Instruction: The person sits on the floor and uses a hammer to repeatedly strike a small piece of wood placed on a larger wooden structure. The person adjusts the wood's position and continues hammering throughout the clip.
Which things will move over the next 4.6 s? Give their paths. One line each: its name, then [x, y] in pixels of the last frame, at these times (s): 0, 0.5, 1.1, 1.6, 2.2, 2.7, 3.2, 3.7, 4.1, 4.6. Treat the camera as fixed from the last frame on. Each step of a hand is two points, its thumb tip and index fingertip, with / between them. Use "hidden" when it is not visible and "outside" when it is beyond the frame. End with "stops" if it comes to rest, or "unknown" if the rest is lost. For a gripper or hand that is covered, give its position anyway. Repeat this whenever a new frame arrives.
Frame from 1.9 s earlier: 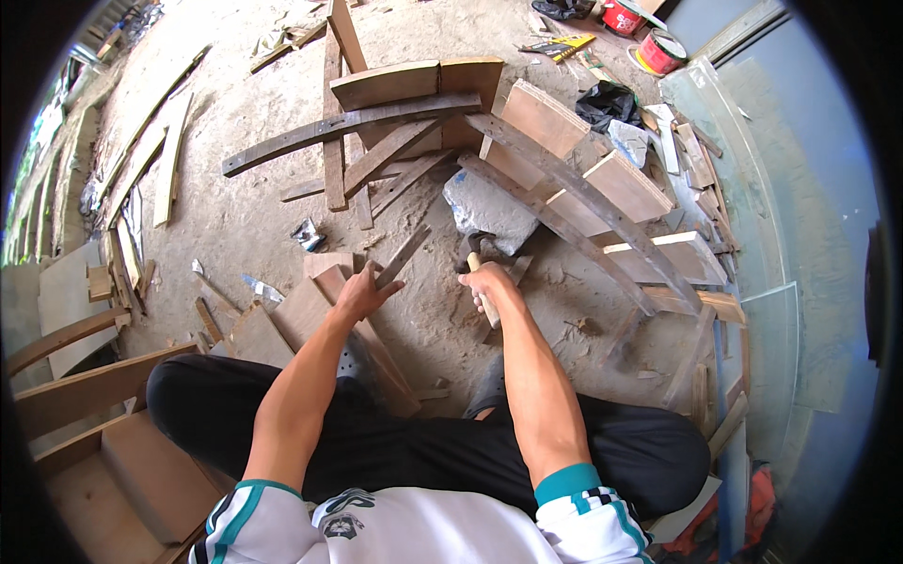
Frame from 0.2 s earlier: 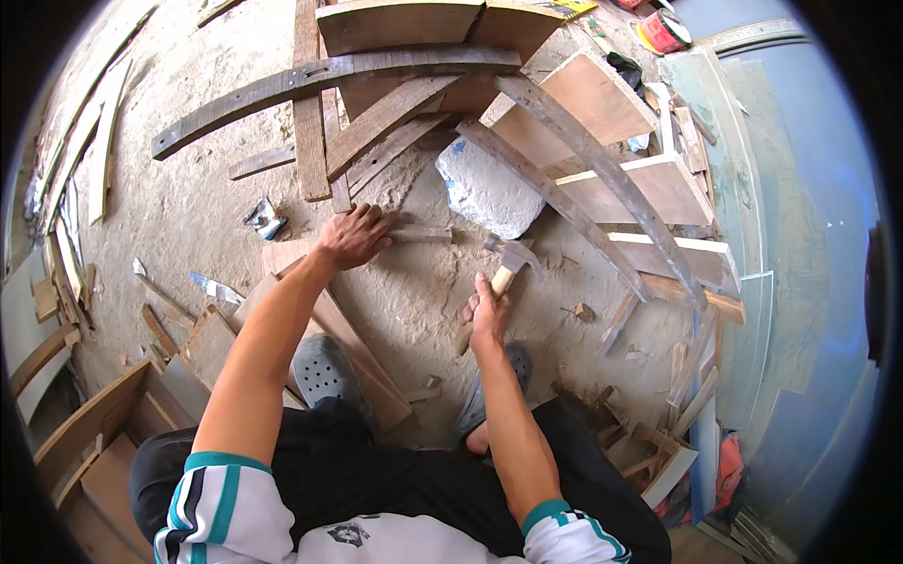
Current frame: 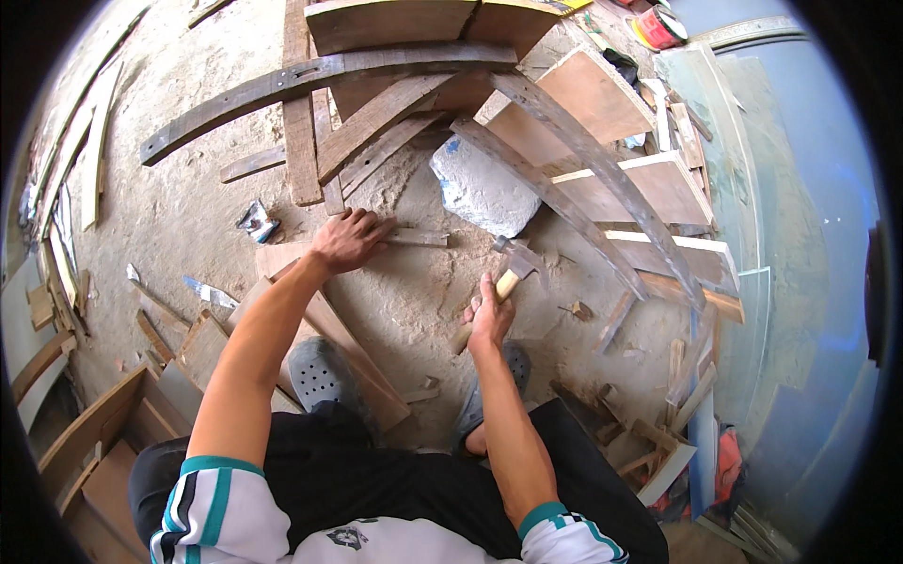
claw hammer with wooden handle: [501, 289] [503, 290] [479, 283] [485, 282] [477, 279] [479, 273] [470, 261] [496, 238] [549, 238] [487, 280]
right hand: [485, 275]/[483, 289] [482, 273]/[475, 288] [458, 278]/[462, 290] [465, 280]/[469, 294] [459, 281]/[463, 293] [454, 276]/[461, 288] [453, 264]/[466, 275] [476, 234]/[492, 249] [524, 243]/[543, 254] [469, 272]/[475, 288]

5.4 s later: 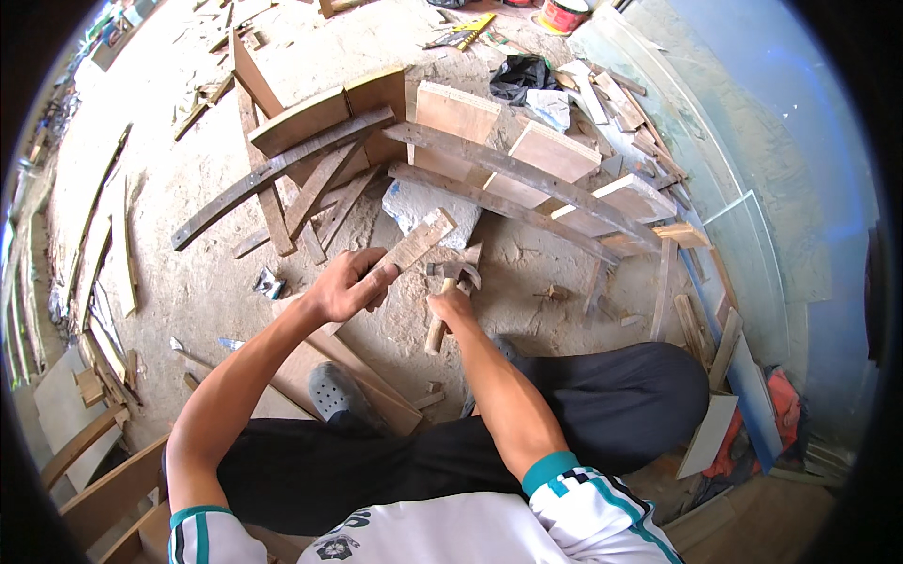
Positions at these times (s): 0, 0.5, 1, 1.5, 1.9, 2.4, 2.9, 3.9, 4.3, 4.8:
short narrow wooden strip: [399, 258] [441, 249] [433, 247] [413, 227] [381, 246] [393, 244] [363, 231] [379, 237] [356, 285] [348, 277]
left hand: [403, 267]/[384, 288] [431, 265]/[397, 279] [421, 271]/[393, 281] [400, 246]/[384, 286] [367, 218]/[381, 281] [376, 226]/[391, 284] [341, 213]/[361, 273] [386, 257]/[364, 258] [366, 302]/[360, 304] [344, 281]/[340, 283]
right hand: [440, 297]/[451, 299] [476, 176]/[480, 177] [479, 177]/[480, 198] [476, 172]/[471, 168] [459, 192]/[459, 185] [452, 191]/[462, 194] [479, 148]/[477, 175] [446, 218]/[452, 233] [440, 316]/[463, 318] [440, 293]/[443, 299]

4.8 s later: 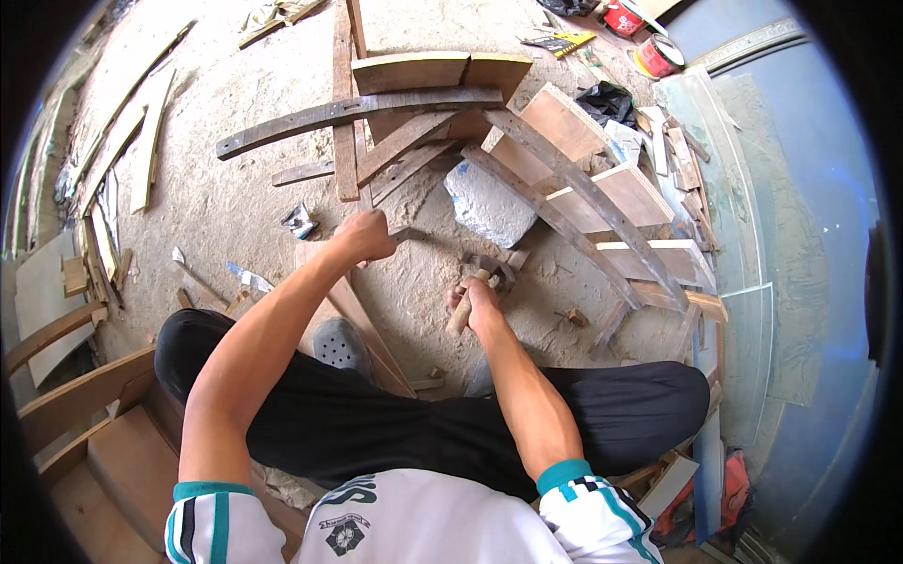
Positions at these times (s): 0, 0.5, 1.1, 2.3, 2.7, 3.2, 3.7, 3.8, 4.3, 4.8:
claw hammer with wooden handle: [470, 293] [446, 235] [457, 241] [462, 265] [462, 261] [477, 280] [474, 279] [453, 280] [465, 277] [450, 281]
short narrow wooden strip: [391, 238] [412, 225] [423, 226] [375, 253] [376, 246] [391, 252] [389, 246] [385, 247] [387, 247] [375, 247]
left hand: [387, 242]/[380, 242] [426, 224]/[397, 225] [430, 223]/[414, 221] [361, 281]/[355, 261] [355, 271]/[353, 246] [380, 256]/[351, 264] [377, 248]/[354, 252] [375, 248]/[351, 252] [376, 248]/[344, 253] [373, 247]/[342, 250]
right hand: [469, 281]/[470, 288] [435, 243]/[451, 231] [443, 247]/[459, 235] [448, 265]/[458, 266] [449, 255]/[453, 264] [467, 267]/[465, 277] [453, 271]/[458, 279] [443, 273]/[448, 280] [447, 267]/[451, 273] [439, 280]/[447, 285]

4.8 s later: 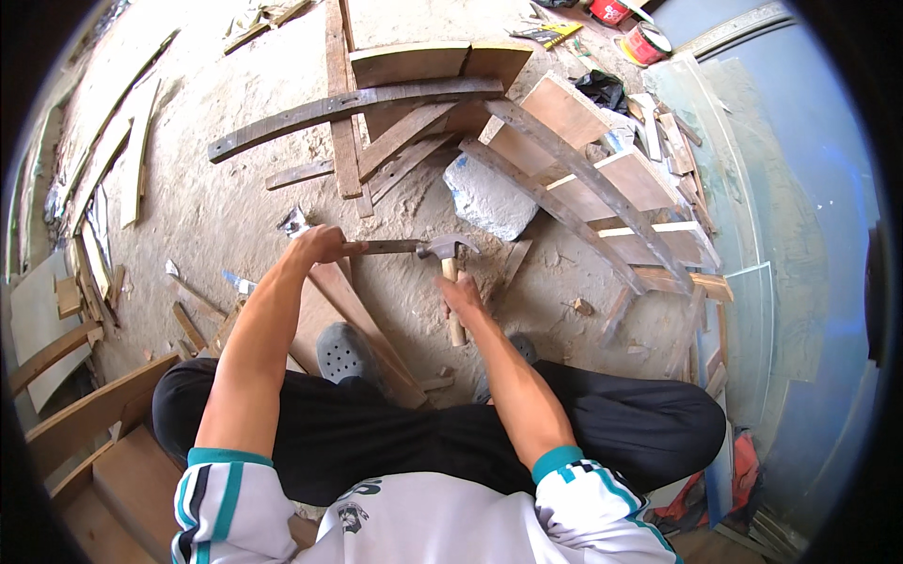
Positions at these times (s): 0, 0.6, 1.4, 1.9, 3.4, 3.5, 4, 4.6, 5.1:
claw hammer with wooden handle: [450, 278] [452, 273] [436, 272] [463, 277] [469, 278] stops
short narrow wooden strip: [371, 248] [378, 248] [364, 253] [380, 242] [444, 167] [448, 171] [453, 169] [457, 170] [462, 172]
left hand: [369, 248]/[337, 253] [364, 250]/[329, 254] [355, 255]/[323, 265] [362, 253]/[339, 254] [446, 199]/[413, 202] [446, 200]/[413, 204] [454, 200]/[419, 202] stops
right hand: [438, 277]/[447, 282] [434, 272]/[440, 277] [423, 269]/[430, 274] [453, 269]/[456, 278] [457, 273]/[462, 281] stops

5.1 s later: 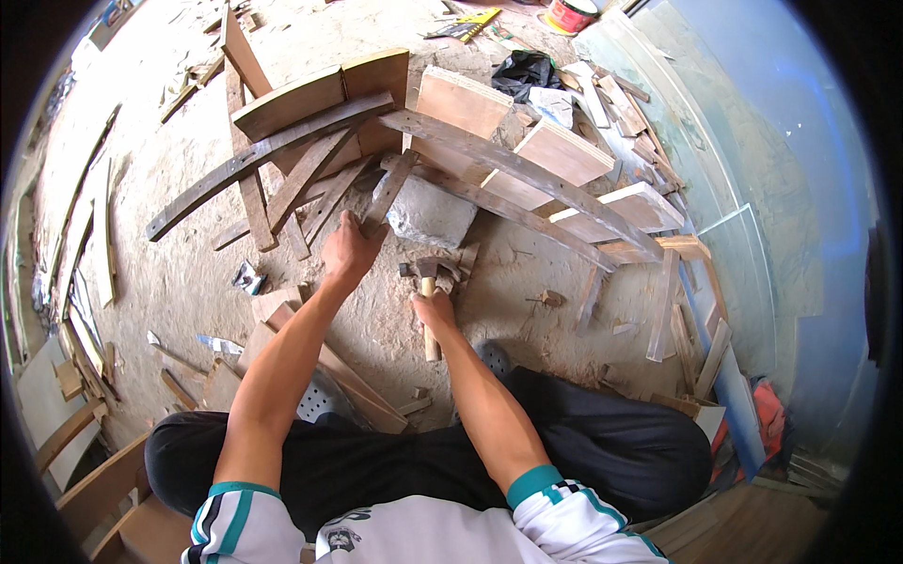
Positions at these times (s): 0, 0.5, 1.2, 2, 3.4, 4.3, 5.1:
claw hammer with wooden handle: [429, 296] [433, 295] [452, 181] [455, 178] [468, 172] [459, 193] [470, 173]
short narrow wooden strip: [387, 193] [397, 194] [406, 194] [406, 195] [410, 197] stops
left hand: [386, 229]/[354, 227] [395, 218]/[382, 240] [403, 215]/[394, 241] [401, 217]/[398, 243] [406, 216]/[405, 246] stops
right hand: [411, 293]/[422, 299] [414, 291]/[424, 299] [436, 188]/[457, 172] [445, 188]/[456, 174] [447, 181]/[463, 179] [444, 194]/[459, 193] [461, 174]/[472, 171]

